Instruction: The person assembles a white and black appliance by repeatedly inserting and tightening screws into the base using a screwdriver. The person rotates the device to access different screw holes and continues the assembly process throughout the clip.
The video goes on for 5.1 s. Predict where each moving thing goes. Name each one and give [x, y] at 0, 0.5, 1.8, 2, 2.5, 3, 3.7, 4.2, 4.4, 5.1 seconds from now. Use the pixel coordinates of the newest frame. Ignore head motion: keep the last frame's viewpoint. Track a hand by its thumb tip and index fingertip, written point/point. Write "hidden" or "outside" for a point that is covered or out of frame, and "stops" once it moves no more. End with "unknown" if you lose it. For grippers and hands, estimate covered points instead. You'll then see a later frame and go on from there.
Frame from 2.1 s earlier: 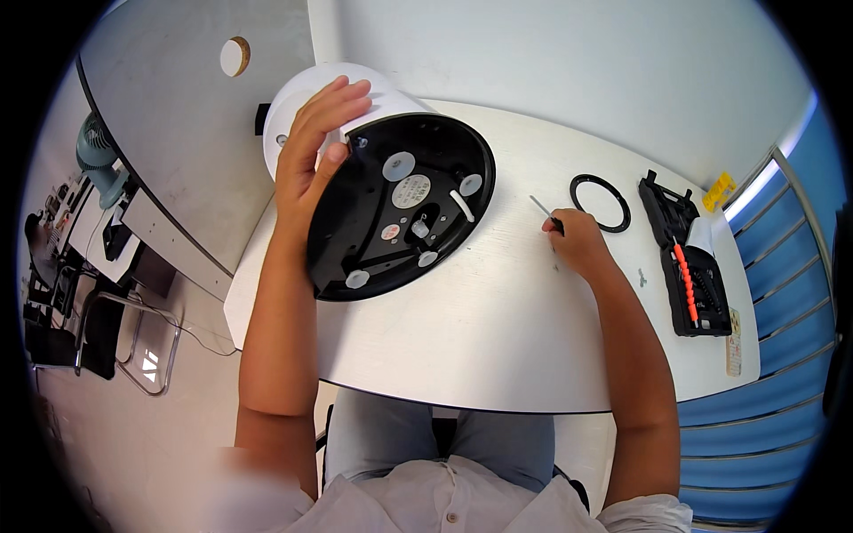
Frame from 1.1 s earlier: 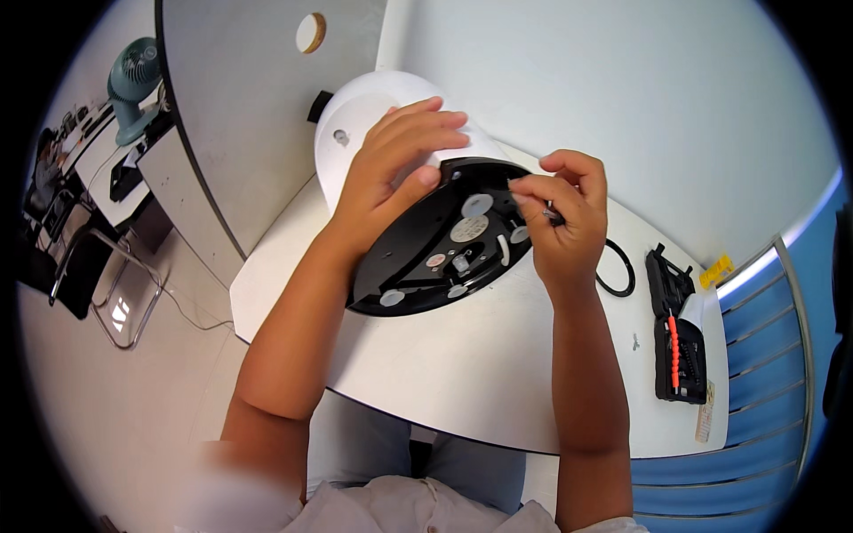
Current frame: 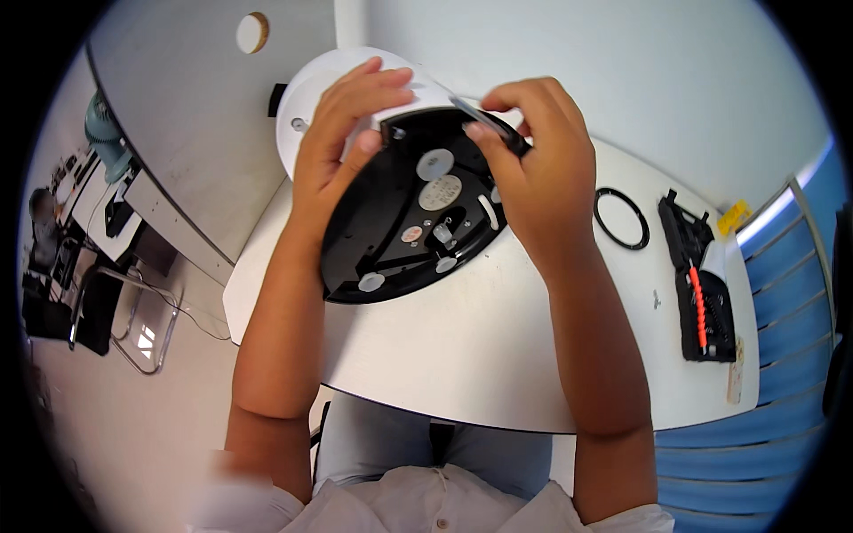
black-handled screwdriver: [501, 131] [503, 132] [504, 155] [515, 138] [499, 137] [502, 149] [507, 153] [673, 191] [590, 185] [473, 206]
right hand: [476, 132]/[491, 111] [465, 133]/[476, 121] [476, 124]/[489, 106] [474, 129]/[493, 114] [476, 136]/[490, 126] [472, 133]/[487, 122] [476, 133]/[487, 114] [664, 115]/[617, 80] [532, 186]/[552, 150] [497, 233]/[482, 195]

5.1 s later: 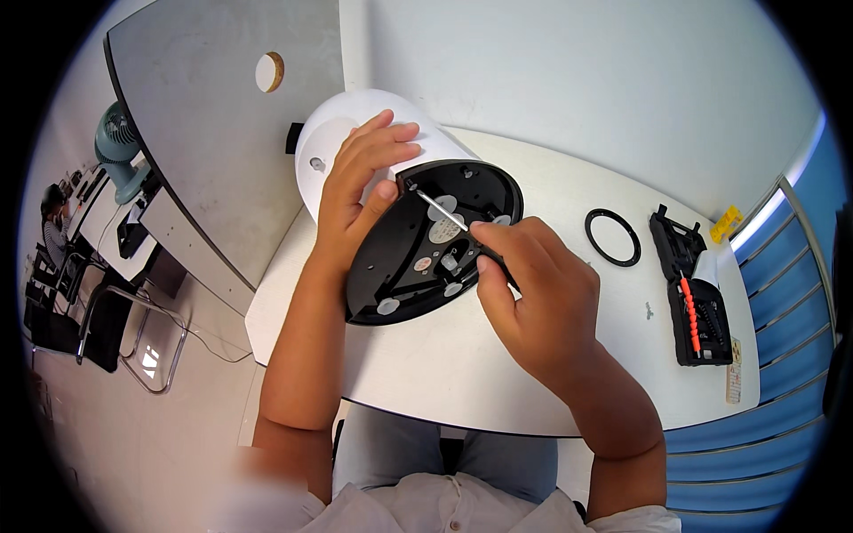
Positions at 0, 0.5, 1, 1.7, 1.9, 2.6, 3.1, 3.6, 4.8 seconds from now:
white appliance with round black base: [409, 209] [410, 208] [410, 209] [409, 209] [408, 212] [411, 213] [415, 215] [439, 220] [432, 221]
black-handled screwdriver: [477, 240] [471, 236] [463, 238] [469, 230] [466, 226] [473, 225] [495, 222] [528, 216] [497, 217]
small silver screw: [467, 173] [468, 173] [469, 173] [470, 174] [467, 173] [473, 172] [481, 171] [505, 167] [494, 172]
right hand: [497, 261]/[484, 231] [486, 259]/[475, 230] [488, 271]/[478, 248] [488, 261]/[486, 238] [494, 253]/[486, 226] [488, 238]/[492, 229] [509, 252]/[524, 234] [531, 218]/[538, 216] [493, 237]/[516, 231]

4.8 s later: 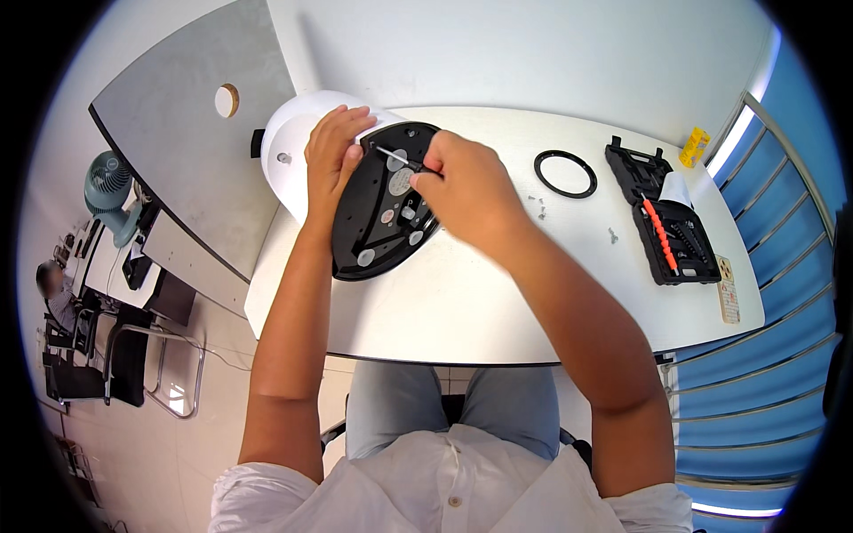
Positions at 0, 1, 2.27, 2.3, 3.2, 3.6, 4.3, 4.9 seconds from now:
white appliance with round black base: [371, 184] [365, 187] [365, 187] [365, 188] [361, 191] [355, 195] [354, 194] [362, 193]
black-handled screwdriver: [418, 168] [404, 175] [403, 167] [402, 168] [400, 159] [414, 165] [403, 163] [417, 154]
left hand: [362, 143]/[371, 121] [349, 151]/[363, 128] [349, 152]/[364, 130] [350, 153]/[364, 130] [358, 179]/[370, 121] stops
right hand: [420, 185]/[437, 176] [412, 189]/[428, 183] [424, 191]/[424, 192] [422, 194]/[422, 195] [427, 187]/[422, 179] [414, 175]/[432, 165] [418, 180]/[418, 182] [442, 168]/[434, 165]

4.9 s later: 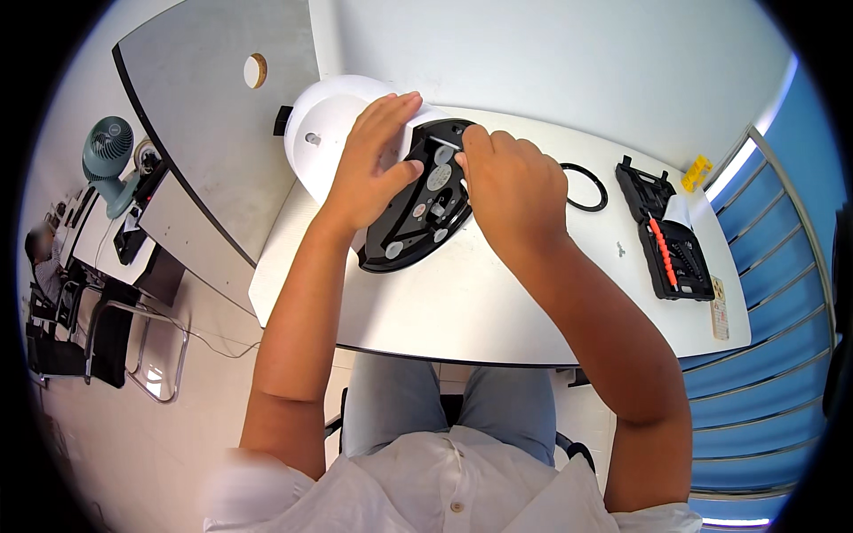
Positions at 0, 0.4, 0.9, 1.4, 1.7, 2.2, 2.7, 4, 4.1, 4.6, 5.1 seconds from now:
white appliance with round black base: [400, 182] [406, 183] [401, 172] [395, 177] [392, 176] [387, 174] [426, 152] [427, 163] [422, 164] [454, 153] [484, 152]
black-handled screwdriver: [464, 151] [468, 150] [547, 166] [523, 212] [498, 232] [509, 240] [575, 217] [583, 216] [578, 221] [560, 205] [588, 202]
small silver screw: [457, 128] [463, 129] [434, 131] [396, 141] [388, 141] [375, 126] [382, 76] [332, 131] [328, 131] [367, 116] [419, 110]
right hand: [485, 168]/[481, 164] [465, 149]/[479, 162] [547, 185]/[544, 171] [505, 221]/[499, 220] [481, 239]/[475, 241] [483, 250]/[464, 243] [568, 216]/[531, 191] [556, 228]/[540, 165] [552, 234]/[533, 165] [535, 207]/[547, 157] [560, 198]/[571, 168]

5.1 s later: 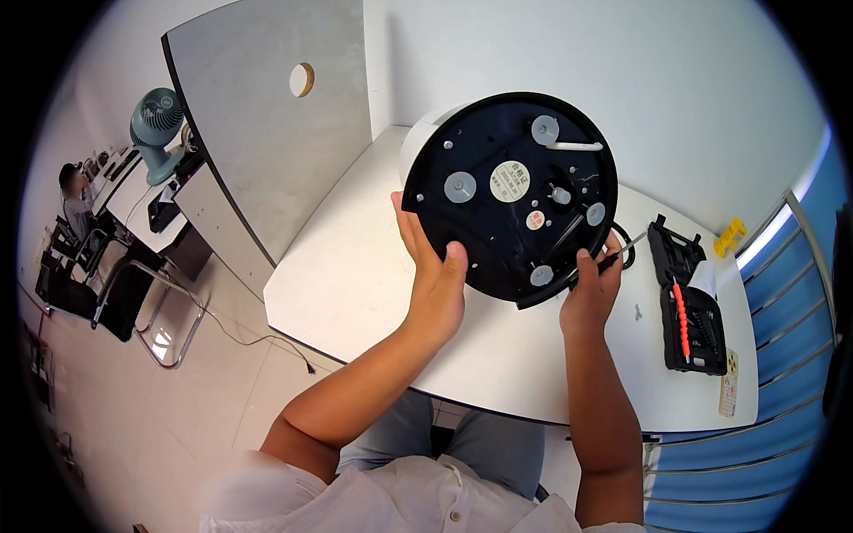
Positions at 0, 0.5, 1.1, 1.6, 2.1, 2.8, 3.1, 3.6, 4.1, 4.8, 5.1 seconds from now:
white appliance with round black base: [507, 196] [506, 204] [483, 164] [435, 154] [450, 168] [420, 195] [436, 210] [420, 209] [425, 211] [414, 218] [421, 225]
black-handled screwdriver: [608, 260] [623, 261] [636, 221] [604, 157] [597, 165] [538, 213] [538, 160] [474, 193] [492, 334] [478, 302] [483, 308]
small silver screw: [448, 145] [423, 186] [374, 152] [331, 185] [358, 202] hidden hidden hidden hidden hidden hidden
left hand: [450, 237]/[412, 195] [313, 225]/[365, 164] [318, 151]/[385, 120] [302, 155]/[342, 112] [317, 66]/[364, 41] [461, 124]/[460, 110] [442, 109]/[445, 114] [433, 121]/[423, 104] [418, 119]/[434, 105] [405, 110]/[414, 106] [424, 134]/[453, 120]
right hand: [579, 252]/[596, 222] [592, 250]/[608, 224] [605, 208]/[616, 171] [568, 154]/[566, 117] [564, 159]/[564, 129] [515, 201]/[510, 185] [512, 147]/[509, 132] [456, 184]/[446, 166] [490, 344]/[501, 330] [480, 315]/[488, 311] [487, 316]/[493, 311]

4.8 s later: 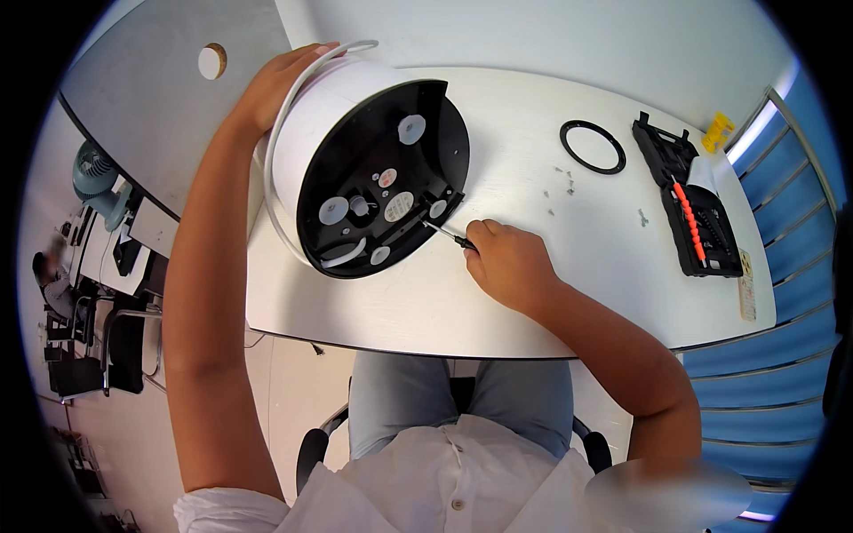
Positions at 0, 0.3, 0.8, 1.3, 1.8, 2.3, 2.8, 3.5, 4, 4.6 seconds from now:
white appliance with round black base: [369, 167] [370, 168] [376, 178] [368, 175] [364, 176] [368, 174] [388, 161] [415, 147] stops
left hand: [326, 53]/[338, 48] [344, 62]/[380, 41] [359, 75]/[395, 75] [363, 73]/[398, 73] [366, 81]/[398, 76] [377, 89]/[399, 78] [435, 72]/[435, 76] [487, 56]/[463, 66] [491, 51]/[464, 69] [489, 31]/[458, 66]
right hand: [471, 255]/[478, 248] [478, 254]/[484, 247] [475, 259]/[480, 250] [477, 261]/[483, 252] [473, 263]/[478, 253] [470, 252]/[483, 244] [468, 243]/[481, 245] [477, 239]/[485, 227] [471, 240]/[483, 228] [469, 237]/[479, 238]

